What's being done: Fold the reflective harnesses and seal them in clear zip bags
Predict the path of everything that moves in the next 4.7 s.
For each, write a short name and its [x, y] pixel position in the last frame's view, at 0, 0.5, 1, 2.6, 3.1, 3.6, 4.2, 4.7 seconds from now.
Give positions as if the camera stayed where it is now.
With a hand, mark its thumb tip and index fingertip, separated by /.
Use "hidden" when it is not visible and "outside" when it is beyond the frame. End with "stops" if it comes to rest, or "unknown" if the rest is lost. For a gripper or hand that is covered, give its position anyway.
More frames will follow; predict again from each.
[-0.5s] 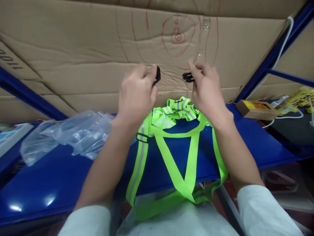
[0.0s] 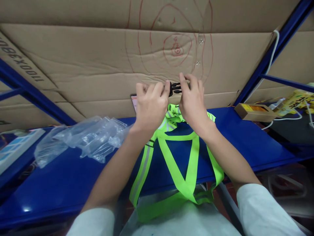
neon green reflective harness with black buckle: [177, 144] [179, 146] [178, 146] hidden [172, 143] [171, 108] [167, 99] [165, 108]
left hand: [165, 96]/[171, 83] [172, 99]/[177, 92] [169, 98]/[174, 72] unknown
right hand: [184, 93]/[177, 74] [184, 97]/[179, 80] [176, 104]/[167, 80] unknown

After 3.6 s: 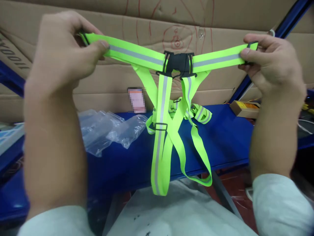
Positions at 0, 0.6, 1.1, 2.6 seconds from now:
neon green reflective harness with black buckle: [172, 102] [168, 92] [167, 100] [174, 130]
left hand: [115, 46]/[105, 41] [111, 52]/[95, 42] [81, 30]/[78, 26] [151, 78]/[143, 72]
right hand: [239, 59]/[245, 41] [225, 57]/[229, 47] [236, 53]/[235, 43] [184, 89]/[180, 88]

